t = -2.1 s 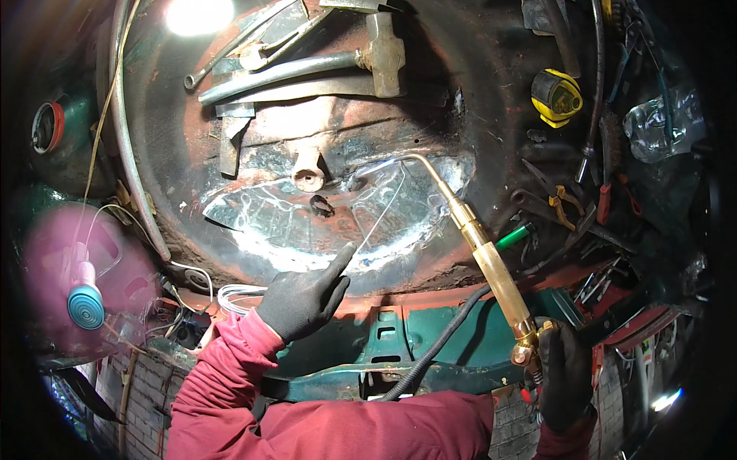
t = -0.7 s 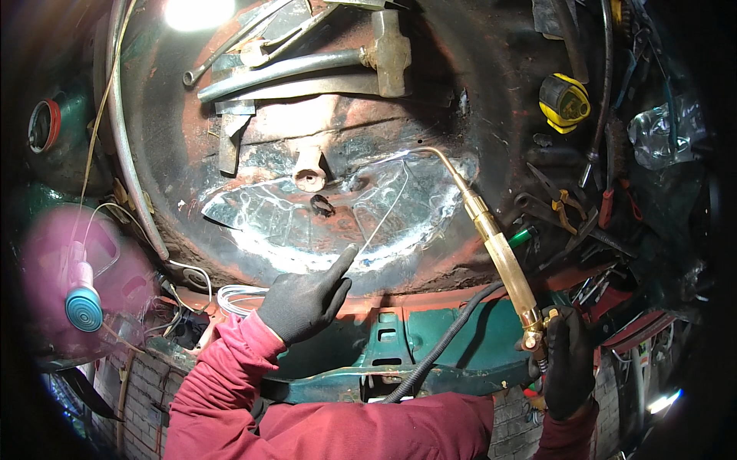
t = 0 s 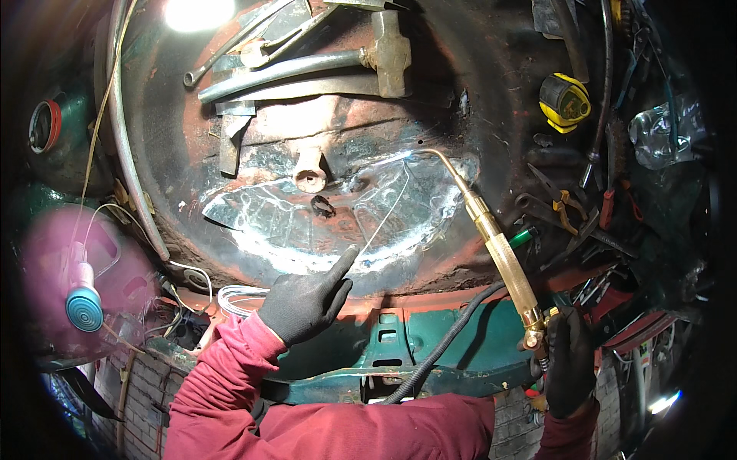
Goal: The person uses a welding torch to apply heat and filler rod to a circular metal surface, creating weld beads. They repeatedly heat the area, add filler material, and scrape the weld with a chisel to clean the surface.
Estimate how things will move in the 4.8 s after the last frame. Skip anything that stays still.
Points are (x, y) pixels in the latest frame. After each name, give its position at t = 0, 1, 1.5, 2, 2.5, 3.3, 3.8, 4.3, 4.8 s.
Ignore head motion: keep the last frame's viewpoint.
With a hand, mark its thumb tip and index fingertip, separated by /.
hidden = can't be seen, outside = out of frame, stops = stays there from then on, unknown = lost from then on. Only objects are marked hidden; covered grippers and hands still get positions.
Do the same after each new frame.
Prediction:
brass welding torch: (501, 254) (492, 252) (489, 247) stops
left hand: (345, 288)/(353, 246) (335, 285)/(350, 240) (331, 282)/(348, 240) stops
right hand: (561, 312)/(545, 324) (543, 314)/(541, 298) (545, 304)/(532, 305) (544, 302)/(532, 306) (543, 302)/(531, 305) (543, 303)/(530, 303) stops

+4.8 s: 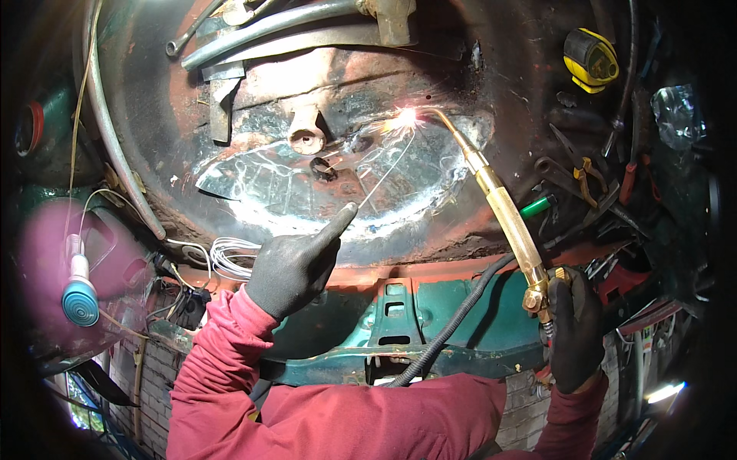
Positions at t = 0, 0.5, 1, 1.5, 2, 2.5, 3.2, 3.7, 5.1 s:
brass welding torch: (506, 213) (505, 213) (505, 212) (505, 212) (504, 212) (504, 211) (504, 211) (503, 211) (521, 221)
thin filler wire with coiled end: (382, 179) (382, 179) (381, 178) (380, 179) (379, 179) (379, 177) (378, 177) (378, 177) (376, 209)
left hand: (331, 250)/(351, 206) (332, 249)/(348, 206) (330, 250)/(349, 208) (332, 250)/(348, 207) (332, 250)/(348, 206) (332, 248)/(349, 204) (332, 248)/(347, 203) (331, 248)/(346, 203) (316, 289)/(337, 246)
right hand: (560, 283)/(550, 274) (560, 282)/(549, 276) (560, 282)/(550, 276) (560, 283)/(550, 277) (558, 282)/(549, 275) (562, 281)/(552, 283) (556, 284)/(550, 271) (557, 283)/(549, 274) (573, 295)/(561, 290)

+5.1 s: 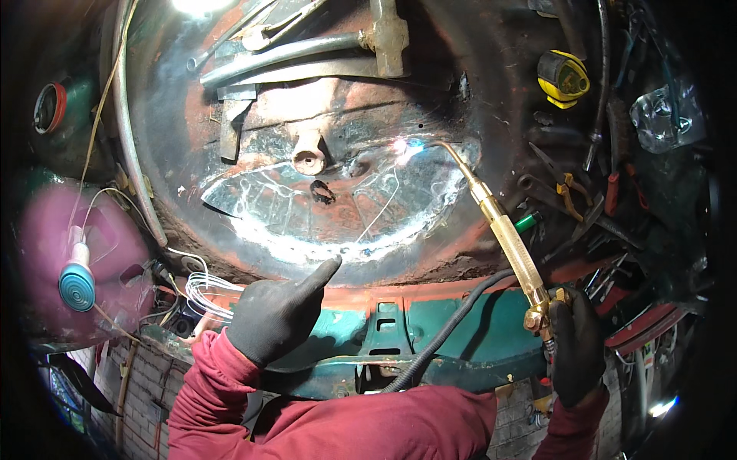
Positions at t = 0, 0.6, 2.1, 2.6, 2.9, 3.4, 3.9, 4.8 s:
brass welding torch: (507, 236) (481, 232) (527, 358) (553, 360) (596, 352) (668, 267) (665, 251) (661, 222)
thin filler wire with coiled end: (370, 227) (371, 220) (322, 284) (297, 291) (253, 269) (227, 273) (224, 268) (234, 274)
small steel chisel-head hammer: (613, 230) (613, 230) (613, 230) (613, 230) (613, 230) (613, 230) (613, 230) (605, 217)
left hand: (310, 301)/(333, 259) (321, 290)/(339, 247) (281, 341)/(289, 312) (264, 332)/(265, 318) (256, 316)/(244, 298) (241, 318)/(228, 306) (237, 321)/(223, 302) (250, 336)/(233, 321)
right hand: (561, 302)/(550, 299) (533, 298)/(531, 290) (524, 403)/(527, 386) (528, 391)/(514, 390) (579, 387)/(582, 370) (667, 305)/(671, 289) (661, 282)/(669, 267) (612, 234)/(609, 208)

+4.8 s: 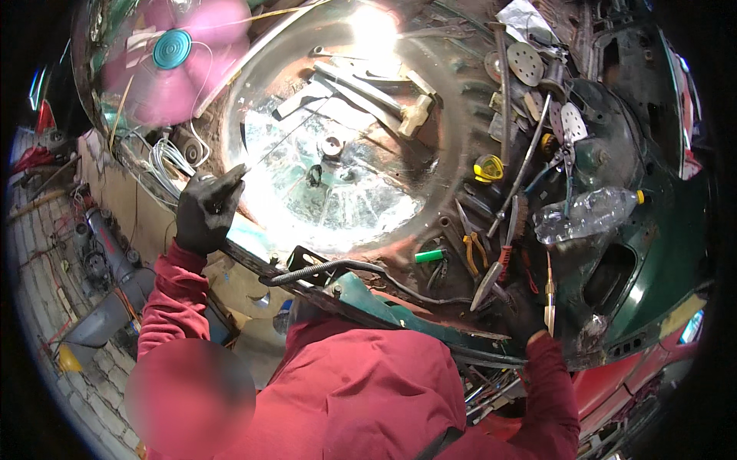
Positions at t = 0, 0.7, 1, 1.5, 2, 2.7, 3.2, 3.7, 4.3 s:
small steel chisel-head hammer: (499, 290) (410, 177) (382, 179) (387, 186) (378, 169) (379, 166) (392, 181) (383, 157) (369, 178)
right hand: (502, 307)/(504, 290) (418, 208)/(420, 193) (406, 209)/(403, 185) (415, 218)/(405, 192) (408, 206)/(397, 181) (405, 204)/(394, 179) (414, 210)/(405, 185) (413, 207)/(402, 183) (403, 207)/(390, 185)

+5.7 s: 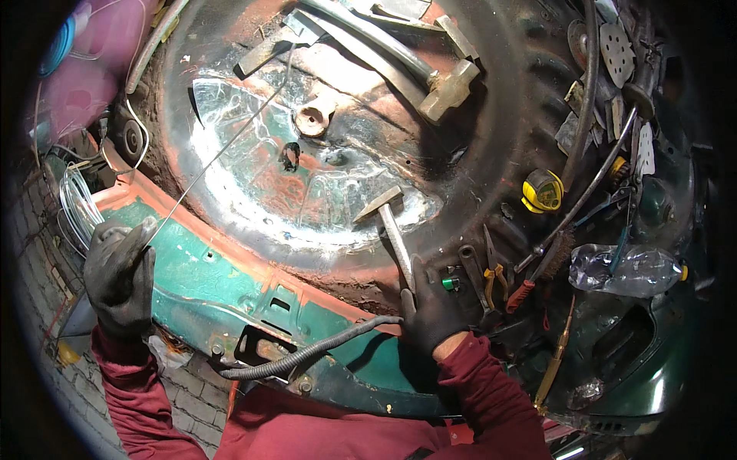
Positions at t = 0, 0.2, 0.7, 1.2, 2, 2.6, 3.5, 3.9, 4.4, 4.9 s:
thin filler wire with coiled end: (217, 156) (215, 158) (213, 163) (213, 161) (214, 167) (216, 163) (214, 163) (219, 162) (228, 166) (221, 168)
small steel chisel-head hammer: (395, 238) (401, 232) (382, 196) (374, 198) (346, 200) (354, 198) (370, 191) (383, 193) (392, 216) (410, 197)
left hand: (141, 254)/(145, 223) (141, 255)/(145, 225) (140, 256)/(146, 228) (141, 254)/(148, 226) (147, 252)/(151, 226) (144, 252)/(149, 224) (145, 252)/(150, 225) (147, 255)/(153, 226) (149, 249)/(156, 223) (157, 241)/(157, 212)
right hand: (404, 296)/(415, 261) (420, 290)/(425, 254) (415, 271)/(410, 230) (398, 279)/(390, 236) (395, 281)/(389, 234) (392, 272)/(386, 228) (397, 273)/(393, 223) (396, 275)/(394, 227) (417, 278)/(421, 242) (431, 277)/(433, 245)

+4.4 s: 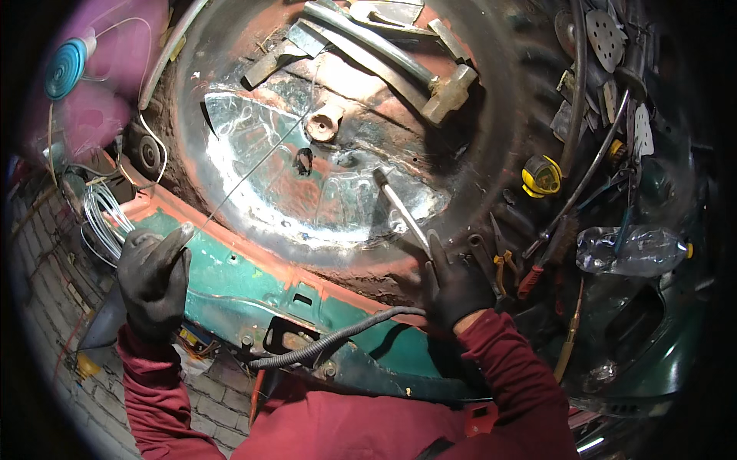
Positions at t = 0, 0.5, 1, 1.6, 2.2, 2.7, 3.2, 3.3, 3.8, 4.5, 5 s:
thin filler wire with coiled end: (249, 174) (244, 175) (237, 178) (240, 182) (239, 178) (233, 168) (245, 182) (245, 187) (322, 123) (379, 54) (363, 50)
small steel chisel-head hammer: (403, 212) (419, 192) (417, 197) (408, 176) (412, 193) (499, 258) (593, 202) (589, 186) stops
left hand: (178, 253)/(185, 229) (185, 245)/(186, 218) (191, 239)/(192, 214) (199, 237)/(197, 212) (197, 235)/(196, 211) (199, 227)/(198, 201) (202, 236)/(203, 212) (204, 238)/(206, 214) (257, 157)/(264, 139) (320, 85)/(336, 64) (321, 90)/(333, 69)
right hand: (430, 269)/(432, 235) (443, 267)/(443, 236) (440, 251)/(441, 217) (431, 234)/(428, 203) (439, 240)/(444, 209) (504, 306)/(527, 283) (569, 252)/(592, 238) (573, 231)/(593, 218) (539, 342)/(564, 326) (470, 402)/(487, 377) (464, 410)/(477, 388)

